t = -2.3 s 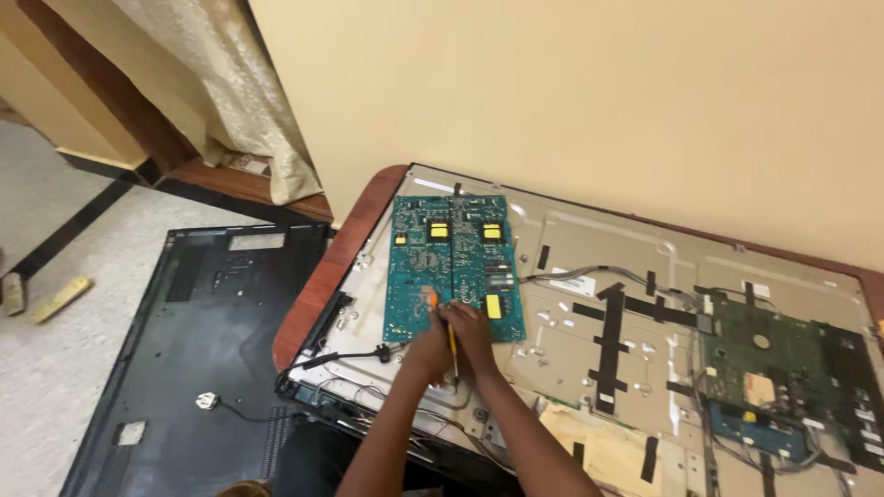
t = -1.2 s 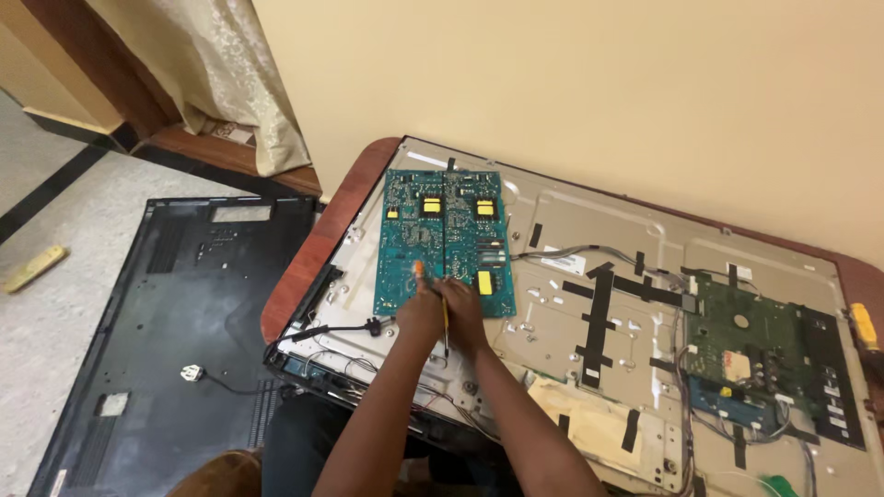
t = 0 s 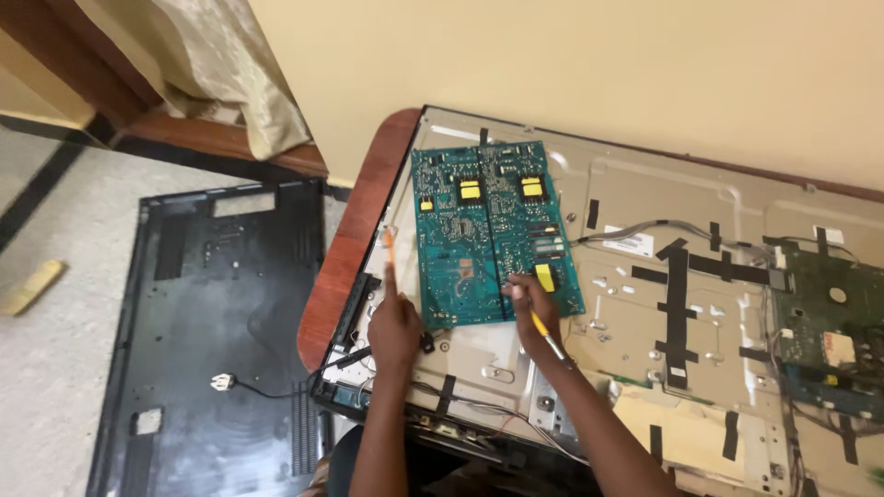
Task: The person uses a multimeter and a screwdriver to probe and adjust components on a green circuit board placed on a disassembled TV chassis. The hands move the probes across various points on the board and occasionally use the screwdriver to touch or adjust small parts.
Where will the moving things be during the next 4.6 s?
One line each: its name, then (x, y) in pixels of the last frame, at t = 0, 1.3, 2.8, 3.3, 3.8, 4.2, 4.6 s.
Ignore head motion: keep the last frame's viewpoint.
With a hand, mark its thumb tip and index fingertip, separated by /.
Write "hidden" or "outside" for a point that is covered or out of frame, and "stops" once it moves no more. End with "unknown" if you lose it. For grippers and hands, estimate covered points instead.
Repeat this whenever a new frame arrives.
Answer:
orange toothbrush: (391, 268) (398, 245) stops
yellow precision screwdriver: (543, 330) (495, 333) (483, 330) stops
left hand: (405, 300)/(384, 264) (408, 277)/(391, 247) stops
right hand: (514, 291)/(510, 280) (467, 301)/(477, 292) (455, 306)/(458, 296) stops

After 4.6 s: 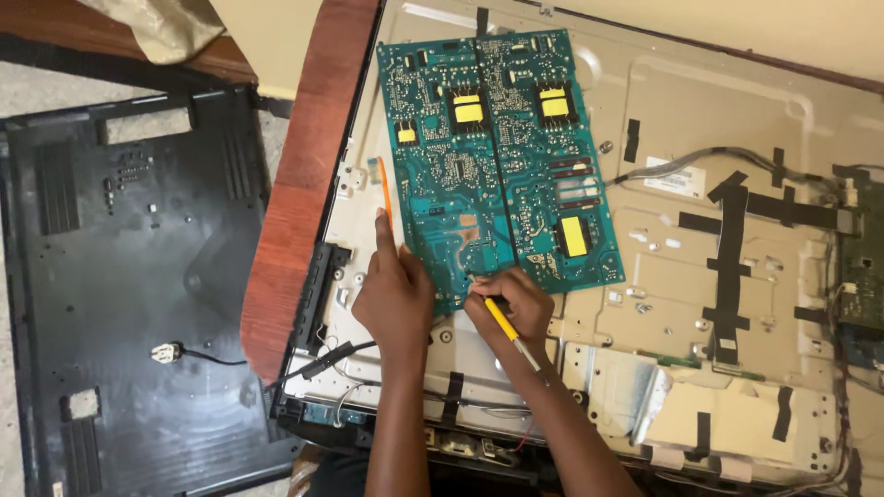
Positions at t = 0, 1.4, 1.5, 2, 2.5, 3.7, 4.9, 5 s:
yellow precision screwdriver: (507, 327) (515, 329) (510, 325) (544, 293) (539, 267) (529, 268) stops
right hand: (472, 286)/(481, 282) (488, 279)/(495, 270) (481, 280)/(491, 266) (506, 255)/(512, 234) (479, 253)/(484, 242) (474, 255)/(483, 252) (468, 258)/(478, 256) (472, 252)/(481, 251)

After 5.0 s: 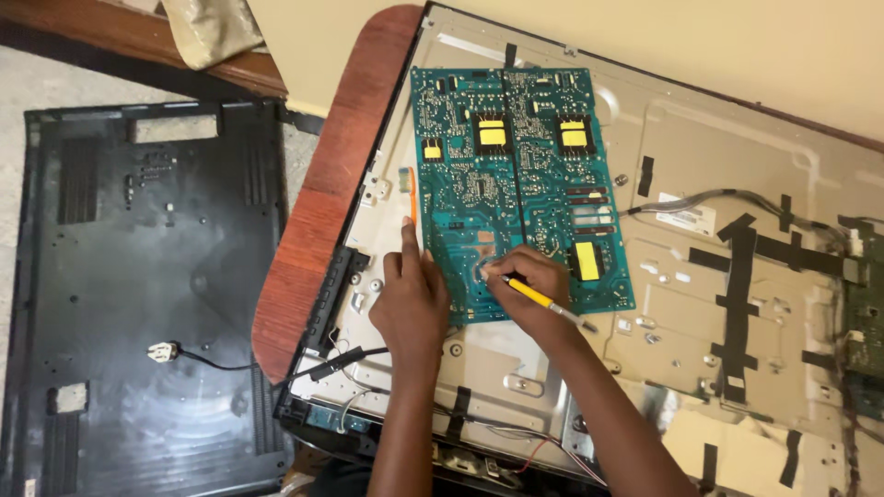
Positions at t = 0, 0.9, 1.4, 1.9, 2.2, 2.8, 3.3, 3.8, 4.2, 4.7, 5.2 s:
orange toothbrush: (414, 217) (480, 285) (475, 306) (404, 263) (402, 246) (412, 240) (411, 238) (477, 296) (451, 293) (432, 248) (427, 238)
yellow precision screwdriver: (539, 298) (557, 294) (556, 292) (555, 294) (553, 282) (545, 290) (555, 289) (553, 290) (548, 297) (528, 305) (516, 309)
left hand: (429, 260)/(406, 222) (478, 345)/(462, 291) (477, 367)/(454, 315) (429, 315)/(396, 274) (436, 268)/(385, 245) (434, 267)/(391, 240) (430, 272)/(394, 240) (474, 348)/(448, 290) (441, 339)/(423, 289) (424, 271)/(418, 268) (427, 277)/(412, 247)
right hand: (489, 275)/(499, 274) (515, 253)/(519, 250) (511, 251)/(515, 247) (513, 259)/(519, 249) (502, 274)/(504, 267) (497, 268)/(500, 267) (503, 266)/(503, 263) (517, 251)/(522, 244) (516, 252)/(525, 245) (502, 282)/(503, 268) (493, 287)/(496, 279)

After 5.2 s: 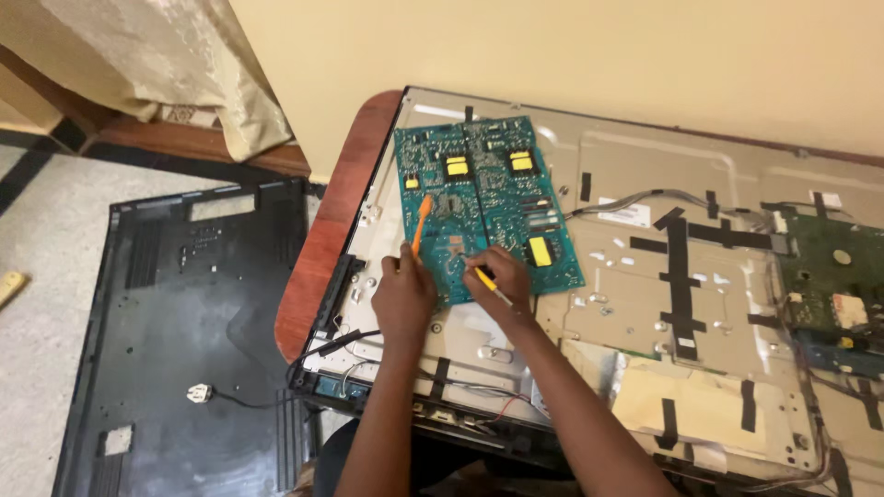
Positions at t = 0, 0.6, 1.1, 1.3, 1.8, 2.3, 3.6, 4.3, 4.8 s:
orange toothbrush: (417, 237) (408, 237) (409, 234) (412, 238) (436, 255) (461, 237) (497, 280) (507, 275) (498, 273)
yellow precision screwdriver: (489, 283) (480, 283) (482, 282) (483, 282) (479, 287) hidden (412, 277) (420, 274) (416, 270)
left hand: (420, 267)/(406, 246) (411, 264)/(400, 245) (411, 265)/(400, 243) (415, 264)/(406, 243) (454, 271)/(463, 275) (452, 274)/(444, 253) (416, 293)/(408, 283) (412, 288)/(418, 273) (406, 285)/(411, 269)
right hand: (469, 267)/(471, 261) (463, 273)/(467, 266) (466, 271)/(469, 264) (466, 268)/(469, 262) (465, 270)/(465, 260) (469, 273)/(453, 243) (481, 262)/(475, 255) (480, 265)/(474, 261) (475, 263)/(474, 253)

